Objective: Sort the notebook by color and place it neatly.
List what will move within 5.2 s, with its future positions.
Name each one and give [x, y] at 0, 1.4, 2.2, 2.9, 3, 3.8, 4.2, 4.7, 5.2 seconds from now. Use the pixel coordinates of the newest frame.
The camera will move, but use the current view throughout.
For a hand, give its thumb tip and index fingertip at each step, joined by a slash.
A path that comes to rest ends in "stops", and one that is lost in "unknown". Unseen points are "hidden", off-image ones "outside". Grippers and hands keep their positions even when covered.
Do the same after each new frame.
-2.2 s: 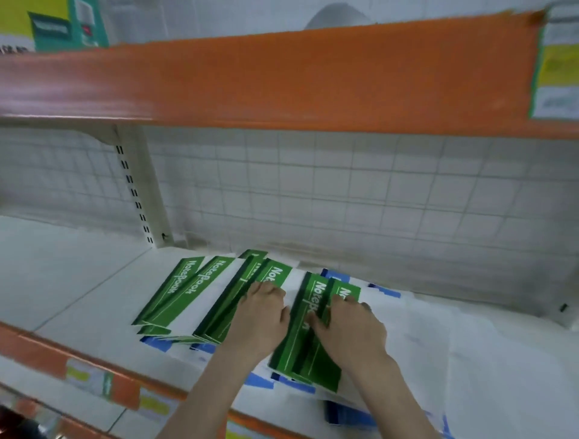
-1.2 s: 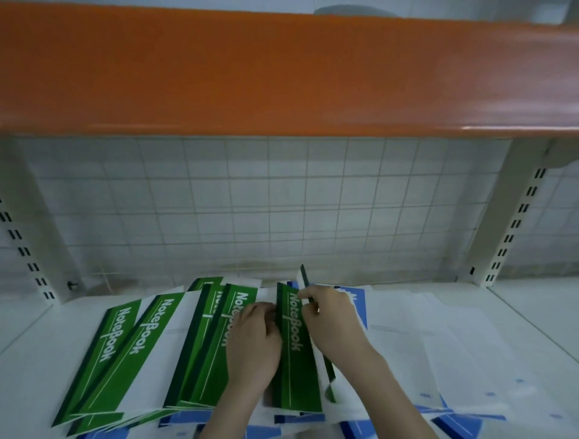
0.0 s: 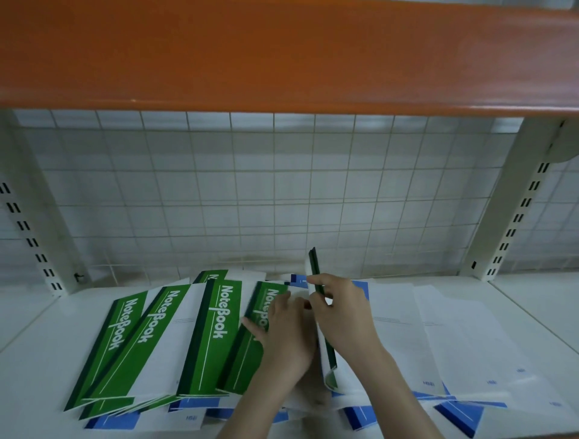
bunch of green and white notebooks: [337, 333] [307, 328] [276, 285] [356, 315] [391, 320] outside outside outside outside
left hand: [305, 312]/[312, 301] [266, 292]/[269, 300] [259, 284]/[257, 269] [344, 302]/[343, 296] [372, 296]/[371, 298] outside outside outside outside
right hand: [320, 287]/[308, 268] [225, 357]/[256, 290] [309, 283]/[312, 299] [389, 305]/[393, 321] [426, 312]/[435, 327] outside outside outside outside

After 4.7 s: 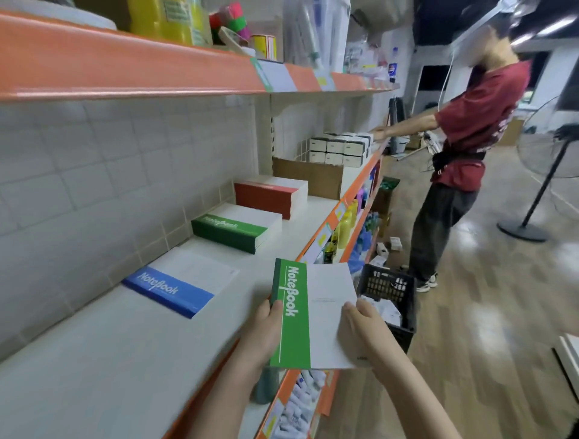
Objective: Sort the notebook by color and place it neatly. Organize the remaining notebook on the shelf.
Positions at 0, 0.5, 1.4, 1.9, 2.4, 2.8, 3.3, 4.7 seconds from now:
bunch of green and white notebooks: [317, 314] [309, 253] [273, 200] [258, 204] [257, 203] [253, 207] [258, 202] [251, 207]
left hand: [281, 297]/[294, 304] [278, 247]/[288, 256] [241, 219]/[247, 223] [232, 219]/[237, 217] [230, 220]/[230, 218] [222, 227]/[227, 230] [222, 226]/[232, 225] [99, 356]/[74, 359]
right hand: [346, 302]/[350, 314] [331, 243]/[334, 252] [266, 199]/[278, 200] [247, 206]/[254, 210] [247, 204]/[258, 211] [243, 209]/[234, 209] [249, 206]/[245, 200] [168, 293]/[144, 289]

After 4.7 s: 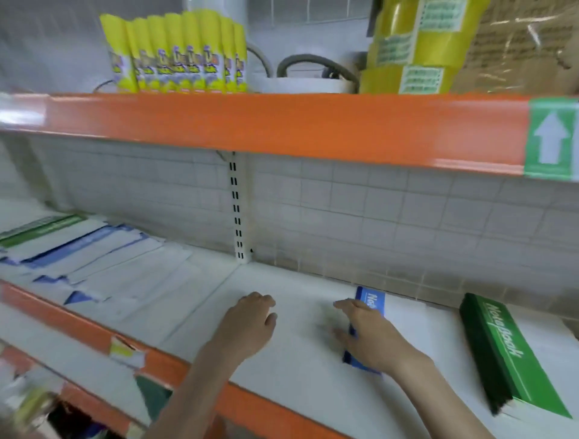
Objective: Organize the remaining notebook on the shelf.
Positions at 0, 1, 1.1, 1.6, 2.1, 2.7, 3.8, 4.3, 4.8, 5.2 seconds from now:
bunch of green and white notebooks: [50, 234] [50, 234] [50, 234] [50, 234] [50, 234] [52, 239] [68, 246] [59, 245] [62, 246] [50, 241]
left hand: [274, 307]/[274, 296] outside outside outside outside [4, 221]/[15, 215] [40, 226]/[48, 224] [35, 224]/[36, 220] [35, 222]/[39, 214] [27, 215]/[34, 209]
right hand: [332, 321]/[331, 301] [33, 332]/[31, 314] [9, 329]/[8, 318] outside outside/[3, 239] [14, 220]/[26, 218] [36, 217]/[54, 215] [27, 211]/[39, 214] [37, 212]/[51, 209] [29, 206]/[40, 203]

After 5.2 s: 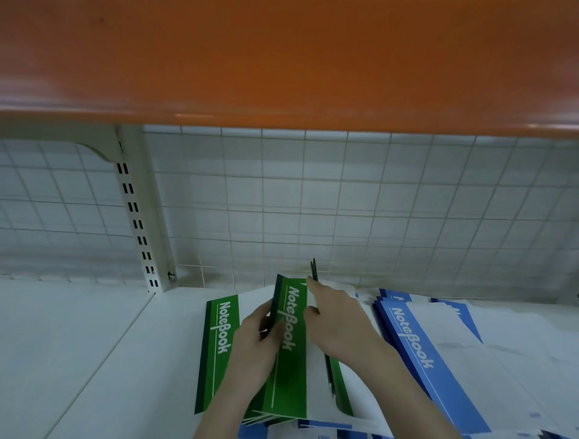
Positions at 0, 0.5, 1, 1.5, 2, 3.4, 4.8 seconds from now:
bunch of green and white notebooks: [324, 353] [319, 354] [312, 350] [303, 349] [311, 344] [337, 309] outside
left hand: [283, 316]/[292, 302] [247, 328]/[239, 311] [288, 333]/[239, 308] [251, 310]/[259, 304] [279, 329]/[265, 297] [321, 285]/[321, 288] outside
right hand: [308, 300]/[300, 286] [289, 309]/[293, 277] [294, 307]/[295, 259] [258, 301]/[266, 259] [312, 309]/[301, 289] [383, 280]/[386, 309] outside

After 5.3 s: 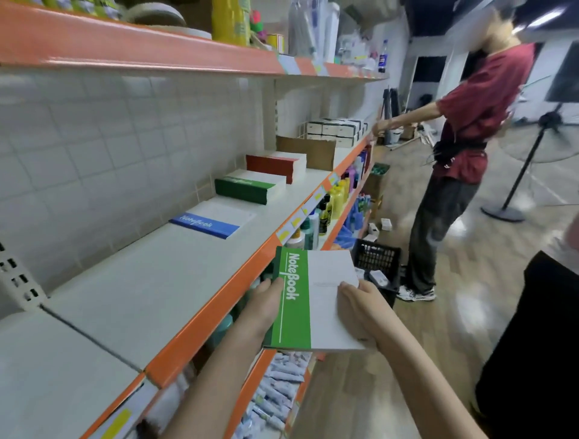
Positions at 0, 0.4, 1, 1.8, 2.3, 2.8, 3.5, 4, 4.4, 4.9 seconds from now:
bunch of green and white notebooks: [317, 300] [334, 236] [324, 195] [283, 173] [265, 172] [260, 175] [259, 176] [262, 171] stops
left hand: [284, 276]/[294, 284] [308, 219]/[317, 227] [301, 184]/[309, 189] [260, 174]/[265, 183] [243, 177]/[246, 187] [239, 178]/[243, 181] [239, 176]/[229, 178] [237, 174]/[221, 170] [209, 201]/[192, 199] [154, 274]/[126, 278]
right hand: [341, 284]/[338, 291] [354, 225]/[352, 226] [332, 181]/[330, 194] [283, 163]/[283, 171] [263, 165]/[272, 166] [256, 168]/[258, 172] [258, 170]/[256, 173] [254, 160]/[246, 155] [221, 188]/[207, 187] [174, 257]/[146, 260]

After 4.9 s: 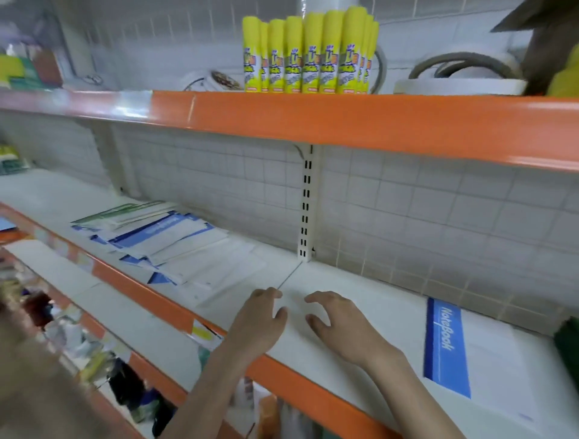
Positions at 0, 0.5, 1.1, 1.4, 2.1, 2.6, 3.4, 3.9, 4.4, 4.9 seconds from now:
bunch of green and white notebooks: [127, 215] [127, 215] [127, 215] [127, 215] [127, 215] [128, 210] [139, 218] [129, 215] [125, 220] [113, 219]
left hand: [285, 301]/[283, 285] [157, 296]/[162, 279] [57, 292]/[61, 279] [56, 252]/[61, 243] [89, 218]/[98, 214] [108, 205]/[115, 208] [117, 204]/[125, 206] [113, 205]/[114, 201] [110, 205]/[115, 204] [108, 207]/[110, 201]
right hand: [306, 308]/[301, 289] [175, 302]/[172, 285] [69, 277]/[70, 265] [70, 247]/[72, 238] [100, 215]/[104, 205] [114, 198]/[122, 199] [116, 205]/[137, 201] [120, 196]/[125, 201] [112, 198]/[123, 182] [106, 197]/[95, 197]

